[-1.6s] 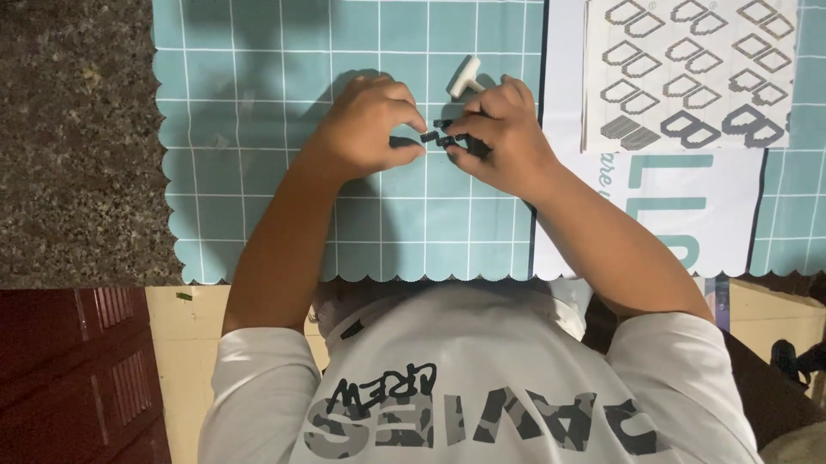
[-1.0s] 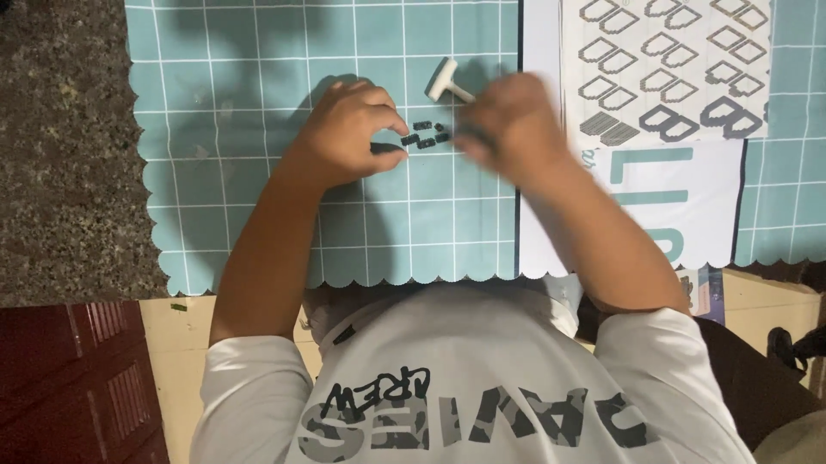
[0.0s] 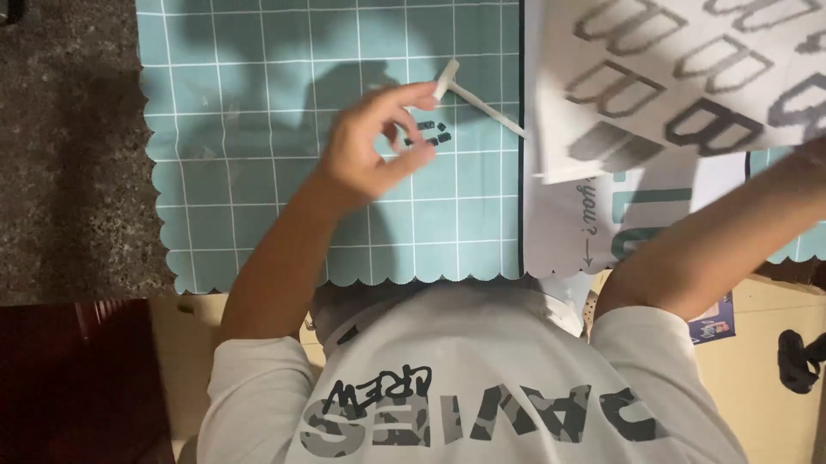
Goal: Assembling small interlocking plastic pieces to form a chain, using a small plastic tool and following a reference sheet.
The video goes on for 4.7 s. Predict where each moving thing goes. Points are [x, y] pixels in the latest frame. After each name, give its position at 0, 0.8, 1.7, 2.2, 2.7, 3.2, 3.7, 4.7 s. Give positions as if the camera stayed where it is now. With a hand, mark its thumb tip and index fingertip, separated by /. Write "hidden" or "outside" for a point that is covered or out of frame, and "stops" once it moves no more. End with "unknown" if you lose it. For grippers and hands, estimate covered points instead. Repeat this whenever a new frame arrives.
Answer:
printed instruction sheet: [626, 57] [552, 38] outside outside [656, 35] stops
left hand: [431, 150]/[430, 93] [406, 141]/[435, 102] [399, 131]/[425, 95] [403, 124]/[425, 97] [409, 143]/[409, 127] [407, 147]/[404, 138] [414, 153]/[412, 149] [414, 159]/[412, 152]

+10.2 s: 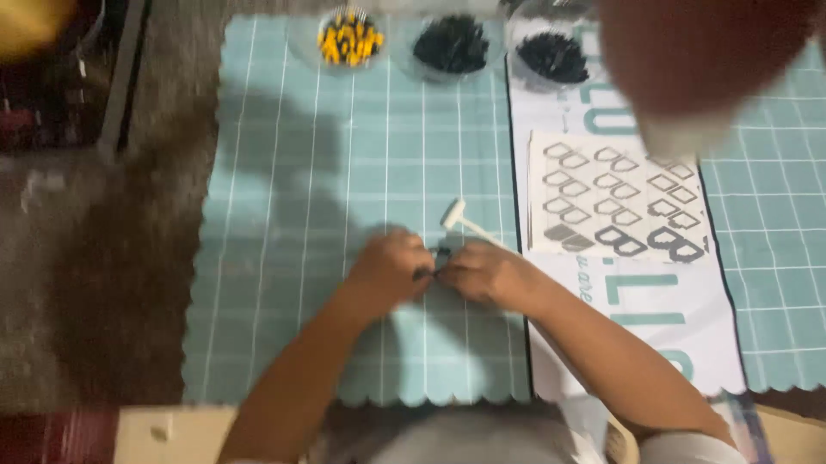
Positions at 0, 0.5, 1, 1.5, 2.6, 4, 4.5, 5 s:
small white plastic hammer: [479, 231] [479, 231] [479, 231] [474, 228] hidden [468, 255] [469, 256] [476, 246]
left hand: [429, 279]/[425, 276] [427, 285]/[424, 282] [428, 281]/[422, 281] [426, 286]/[425, 277] [435, 287]/[430, 243] [426, 278]/[421, 277] stops
right hand: [446, 285]/[445, 285] [444, 286]/[437, 279] [447, 280]/[441, 280] [486, 252]/[482, 251] unknown

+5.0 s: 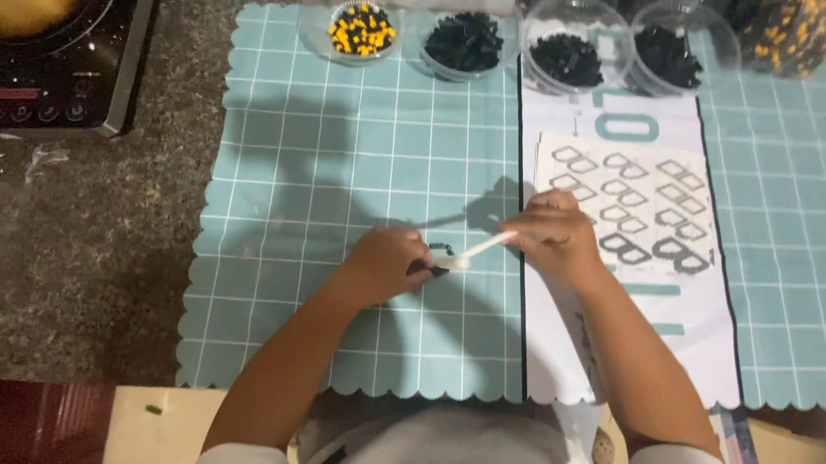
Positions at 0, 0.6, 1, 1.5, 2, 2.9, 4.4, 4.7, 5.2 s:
small white plastic hammer: [479, 249] [477, 261] [482, 251] [480, 251] [479, 259] [488, 250] [492, 208] stops
right hand: [502, 239]/[501, 230] [501, 243]/[499, 240] [498, 248]/[499, 236] [498, 251]/[499, 242] [498, 250]/[501, 241] [499, 245]/[504, 235] [486, 244]/[494, 213] [458, 264]/[454, 245] [446, 265]/[440, 250]

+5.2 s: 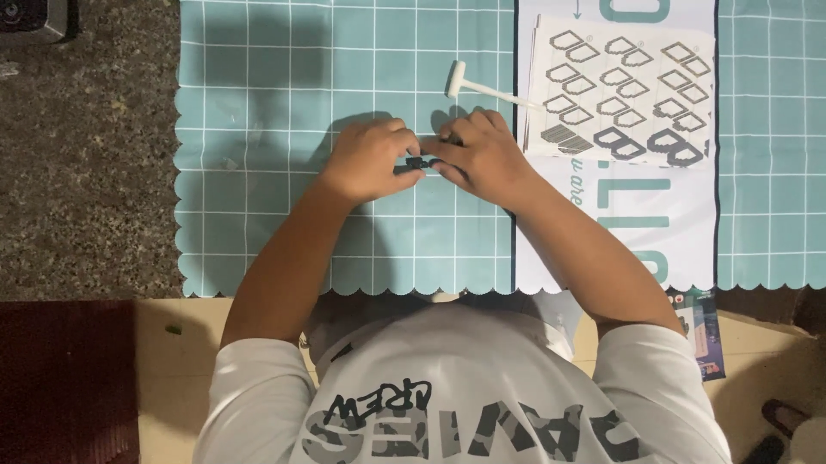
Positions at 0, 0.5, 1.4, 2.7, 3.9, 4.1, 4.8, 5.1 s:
printed instruction sheet: [619, 90] [619, 90] [619, 90] [620, 93] [573, 73] [571, 68] [566, 65] [581, 70]
small black brick: [444, 160] [446, 161] hidden [458, 143] stops
left hand: [413, 174]/[413, 157] [413, 171]/[413, 162] [428, 163]/[427, 161] [423, 179]/[418, 162] [433, 202]/[441, 155] [427, 200]/[439, 155] [420, 188]/[437, 144] [415, 177]/[424, 118]
right hand: [437, 162]/[430, 147] [445, 164]/[444, 145] [442, 165]/[445, 162] [652, 117]/[725, 111] [683, 87]/[693, 50] [694, 86]/[697, 43] [689, 87]/[688, 50] [706, 68]/[711, 39]

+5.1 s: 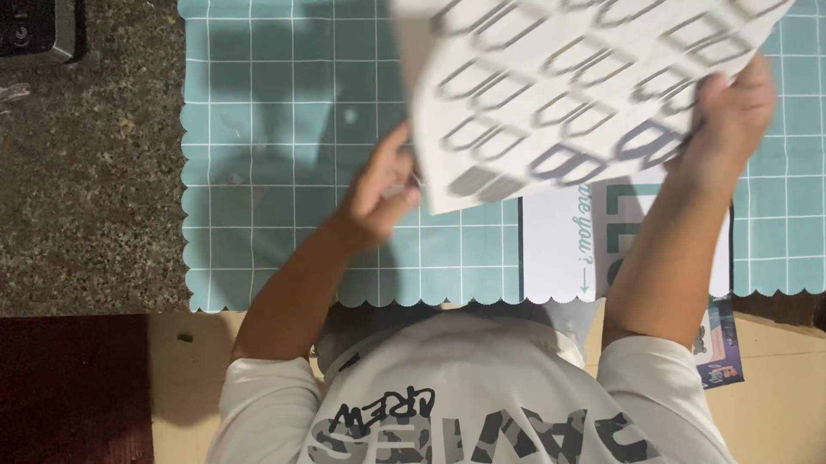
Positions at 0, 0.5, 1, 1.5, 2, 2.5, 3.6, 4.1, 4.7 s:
printed instruction sheet: [581, 77] [646, 99] stops
black interlocking brick assembly: [423, 173] [423, 173] [424, 172] [424, 172] [436, 158] [439, 169] [450, 175] stops
left hand: [415, 189]/[423, 129] [416, 183]/[412, 165] [422, 179]/[419, 170] [418, 181]/[418, 171] [437, 172]/[435, 154] [441, 176]/[440, 154] [446, 186]/[444, 174] stops
right hand: [711, 70]/[715, 40] [730, 97]/[729, 99] [623, 90]/[630, 72] [450, 164]/[448, 149] [445, 162]/[446, 158] [450, 168]/[450, 168] [460, 169]/[462, 175] stops

